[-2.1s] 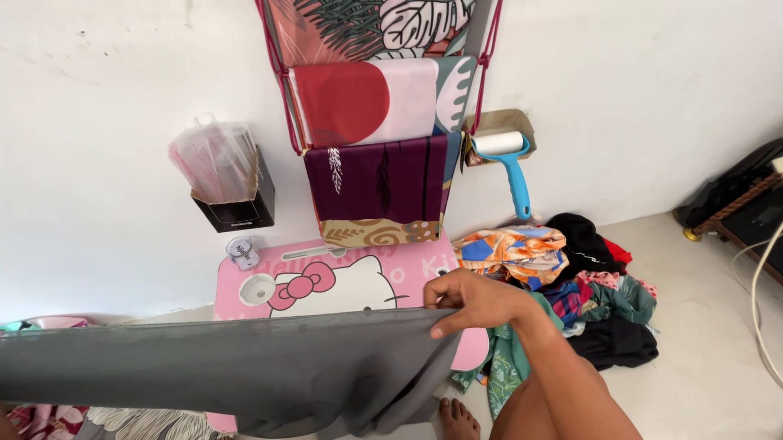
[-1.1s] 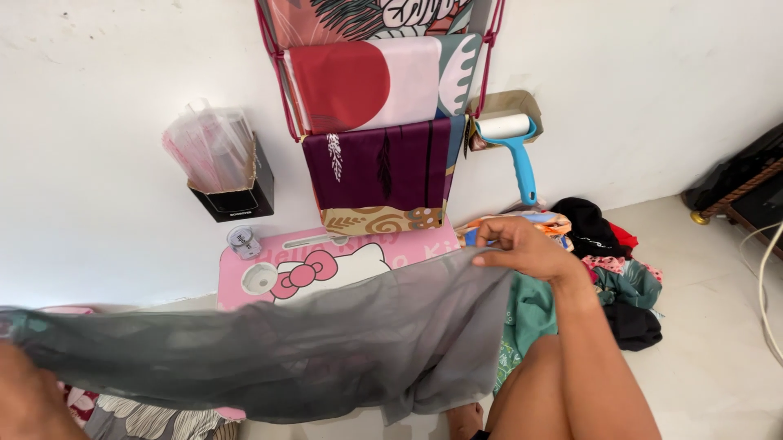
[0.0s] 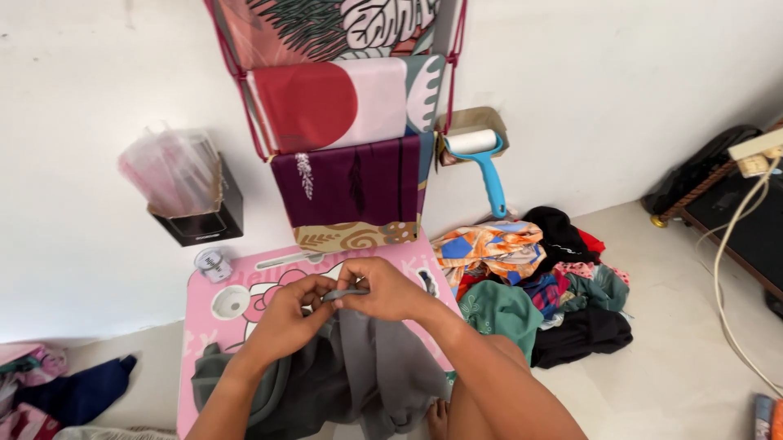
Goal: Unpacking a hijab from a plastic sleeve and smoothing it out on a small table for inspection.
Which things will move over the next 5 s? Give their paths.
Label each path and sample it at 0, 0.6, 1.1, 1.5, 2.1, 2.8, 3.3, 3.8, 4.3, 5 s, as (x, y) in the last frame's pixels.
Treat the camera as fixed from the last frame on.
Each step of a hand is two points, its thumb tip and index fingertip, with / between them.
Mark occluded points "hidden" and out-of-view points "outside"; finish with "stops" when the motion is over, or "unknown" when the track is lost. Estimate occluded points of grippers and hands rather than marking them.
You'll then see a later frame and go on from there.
sheer gray hijab: (336, 373) (328, 376) (330, 377) (318, 369) (313, 362) (299, 366) (292, 363) (296, 364) (292, 356) (298, 355)
left hand: (335, 310)/(340, 293) (329, 304)/(333, 300) (315, 314)/(311, 311) (276, 310)/(273, 308) (193, 307)/(188, 302) (149, 307)/(146, 304) (142, 297)/(138, 293) (151, 283)/(147, 283) (148, 275)/(144, 276) (152, 287)/(146, 289)
right hand: (342, 305)/(343, 294) (343, 311)/(345, 300) (362, 325)/(368, 316) (385, 318)/(392, 310) (393, 321)/(400, 312) (401, 329)/(410, 318) (389, 323)/(401, 312) (389, 314)/(395, 301) (388, 306)/(393, 294) (393, 308)/(398, 298)

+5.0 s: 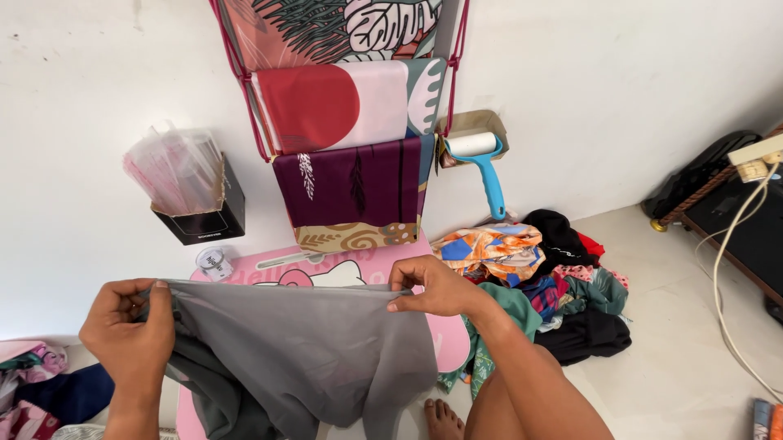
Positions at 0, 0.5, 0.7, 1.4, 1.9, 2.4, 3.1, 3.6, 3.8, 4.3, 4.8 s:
sheer gray hijab: (300, 354) (296, 356) (292, 356) (291, 354) (284, 355) (288, 350) (289, 346) (286, 344) (289, 346) (283, 364) (312, 347)
left hand: (157, 286)/(152, 289) (144, 291)/(139, 291) (138, 291)/(133, 292) (124, 297)/(118, 298) (74, 303)/(70, 308) (59, 308)/(54, 315) (58, 310)/(55, 318) (49, 327)/(46, 322) (43, 336)/(42, 323) (8, 357)/outside (152, 278)/(155, 271)
right hand: (394, 309)/(399, 299) (394, 314)/(408, 296) (392, 320)/(407, 304) (414, 313)/(427, 297) (430, 300)/(445, 285) (431, 268)/(433, 260) (439, 252)/(440, 243) (465, 244)/(470, 233) (476, 245)/(478, 230) (482, 267)/(488, 253) (440, 219)/(436, 213)

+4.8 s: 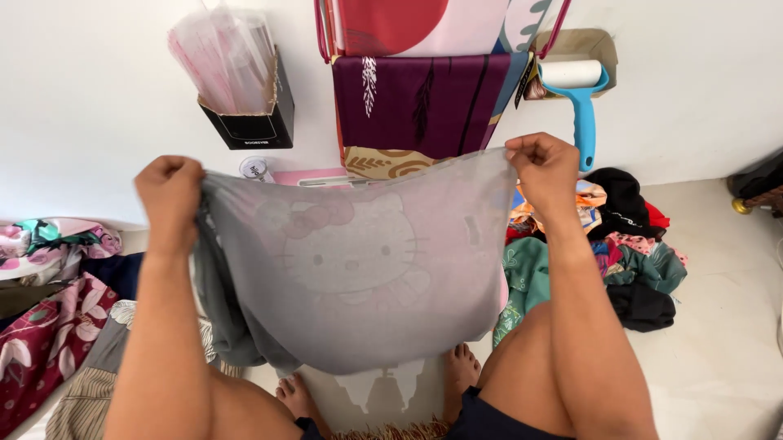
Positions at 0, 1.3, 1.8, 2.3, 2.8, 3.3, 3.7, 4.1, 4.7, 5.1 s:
sheer gray hijab: (349, 269) (342, 290) (350, 294) (341, 293) (340, 293) (339, 291) (346, 285) (416, 262) (403, 261) (323, 277)
left hand: (194, 171)/(198, 164) (368, 202)/(363, 159) (380, 207)/(365, 163) (398, 217)/(392, 207) (407, 223)/(402, 215) (390, 215)/(394, 218) (369, 237)/(369, 231) (308, 267)/(307, 264) (228, 227)/(228, 222) (87, 242)/(79, 241)
right hand: (511, 156)/(507, 148) (388, 186)/(377, 197) (392, 201)/(390, 197) (403, 207)/(400, 203) (408, 214)/(404, 208) (401, 218)/(399, 211) (447, 203)/(445, 195) (571, 181)/(569, 172) (587, 180)/(590, 168) (536, 199)/(539, 184)

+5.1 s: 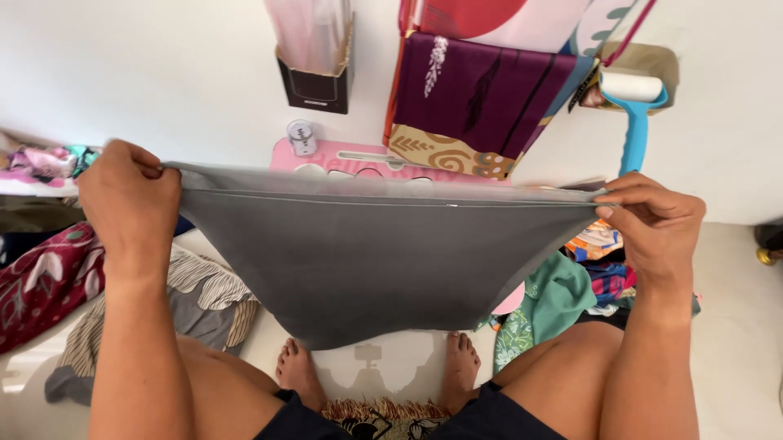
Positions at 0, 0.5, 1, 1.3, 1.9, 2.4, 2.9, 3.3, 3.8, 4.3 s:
sheer gray hijab: (373, 251) (384, 251) (400, 255) (405, 254) (415, 252) (407, 252) (402, 256) (403, 255) stops
left hand: (159, 175)/(152, 173) (169, 178)/(172, 172) (192, 177)/(192, 169) (201, 176)/(206, 168) (198, 162)/(197, 157) (198, 175)/(205, 168) (199, 174)/(197, 174) (185, 165)/(190, 161) (185, 162)/(185, 155) (169, 167)/(178, 162)
right hand: (600, 213)/(608, 198) (596, 195)/(604, 180) (605, 186)/(610, 175) (611, 188)/(613, 180) (621, 193)/(628, 187) (614, 189)/(620, 180) (603, 197)/(607, 188) (606, 197)/(608, 191) (611, 198)/(613, 194) (615, 200)/(622, 189)

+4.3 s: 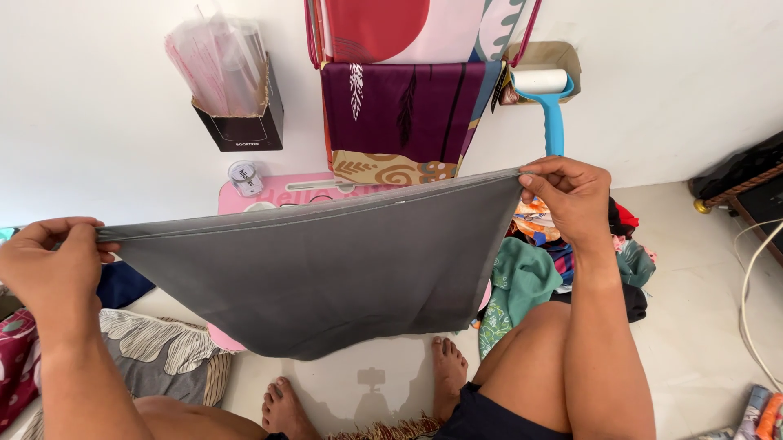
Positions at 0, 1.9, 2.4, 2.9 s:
sheer gray hijab: (343, 266) (353, 169) (338, 356) (354, 310)
left hand: (81, 233)/(91, 226) (80, 400)/(60, 362) (265, 345)/(242, 306) outside

